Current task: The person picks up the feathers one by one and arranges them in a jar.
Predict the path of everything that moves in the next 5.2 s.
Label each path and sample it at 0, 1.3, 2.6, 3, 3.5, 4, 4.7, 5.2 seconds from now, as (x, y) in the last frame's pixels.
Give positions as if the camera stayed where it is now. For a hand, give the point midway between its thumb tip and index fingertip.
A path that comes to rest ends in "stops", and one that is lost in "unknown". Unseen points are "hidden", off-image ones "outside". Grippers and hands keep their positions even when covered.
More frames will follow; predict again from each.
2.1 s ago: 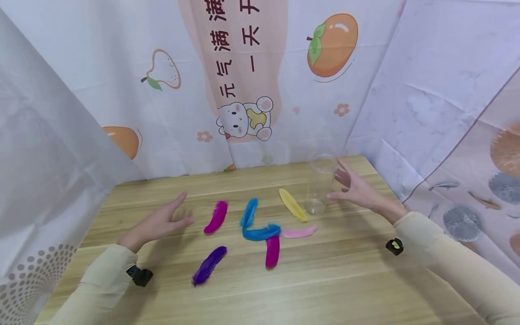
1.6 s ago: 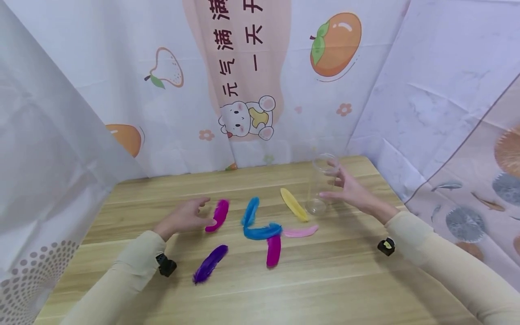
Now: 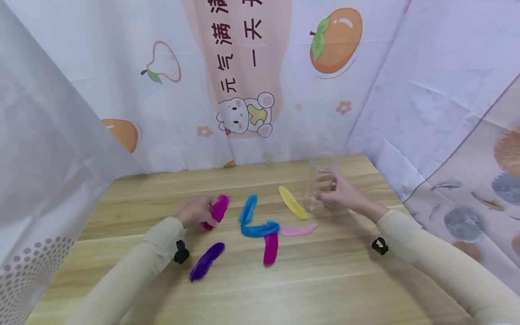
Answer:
magenta feather: (218, 211) (224, 217) (230, 205) (233, 202) (239, 200) (247, 195) (266, 193) (280, 189)
left hand: (213, 221) (217, 226) (224, 215) (227, 214) (233, 210) (241, 208) (261, 204) (275, 200)

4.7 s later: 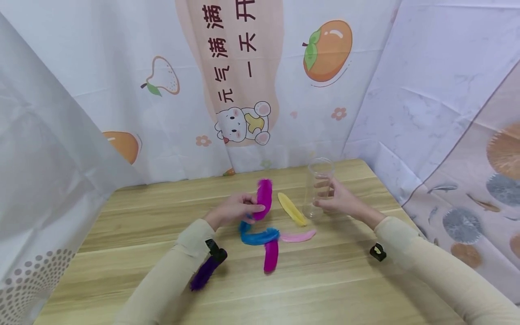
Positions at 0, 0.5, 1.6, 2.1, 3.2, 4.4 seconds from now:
magenta feather: (263, 199) (277, 194) (294, 186) (297, 177) (310, 156) (319, 144)
left hand: (259, 210) (272, 205) (291, 195) (297, 188) (308, 169) (317, 156)

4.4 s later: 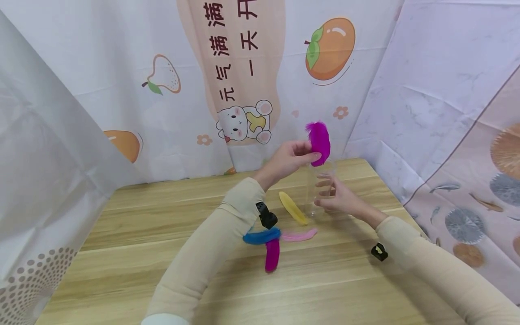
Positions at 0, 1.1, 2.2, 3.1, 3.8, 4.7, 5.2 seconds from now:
magenta feather: (321, 144) (324, 150) (318, 200) stops
left hand: (319, 156) (326, 159) (326, 164) (325, 161) (309, 169) (289, 195) (287, 198)

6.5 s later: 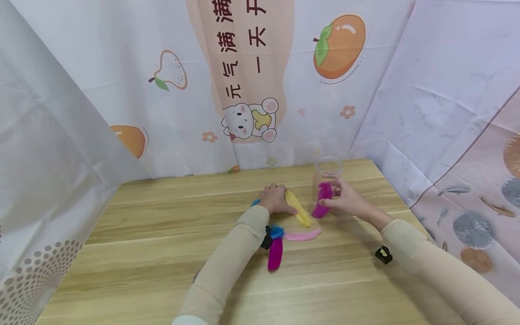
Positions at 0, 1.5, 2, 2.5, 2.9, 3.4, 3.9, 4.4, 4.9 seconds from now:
yellow feather: (298, 208) (299, 208) (303, 212) (306, 211) (308, 207) (303, 198) (303, 199) (300, 196) (298, 196)
left hand: (291, 202) (296, 202) (299, 205) (299, 205) (302, 198) (301, 190) (301, 189) (299, 187) (297, 186)

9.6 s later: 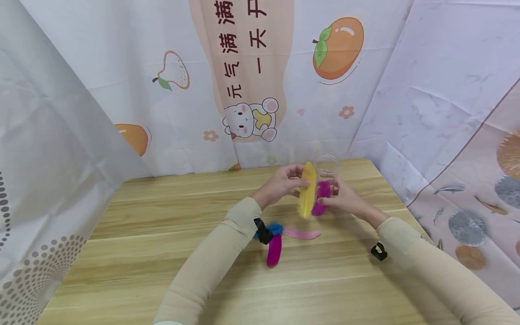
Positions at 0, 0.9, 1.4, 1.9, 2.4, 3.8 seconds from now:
yellow feather: (308, 190) (314, 186) (317, 181) (319, 174) (321, 172) (326, 160)
left hand: (311, 179) (317, 174) (321, 168) (322, 161) (325, 159) (332, 146)

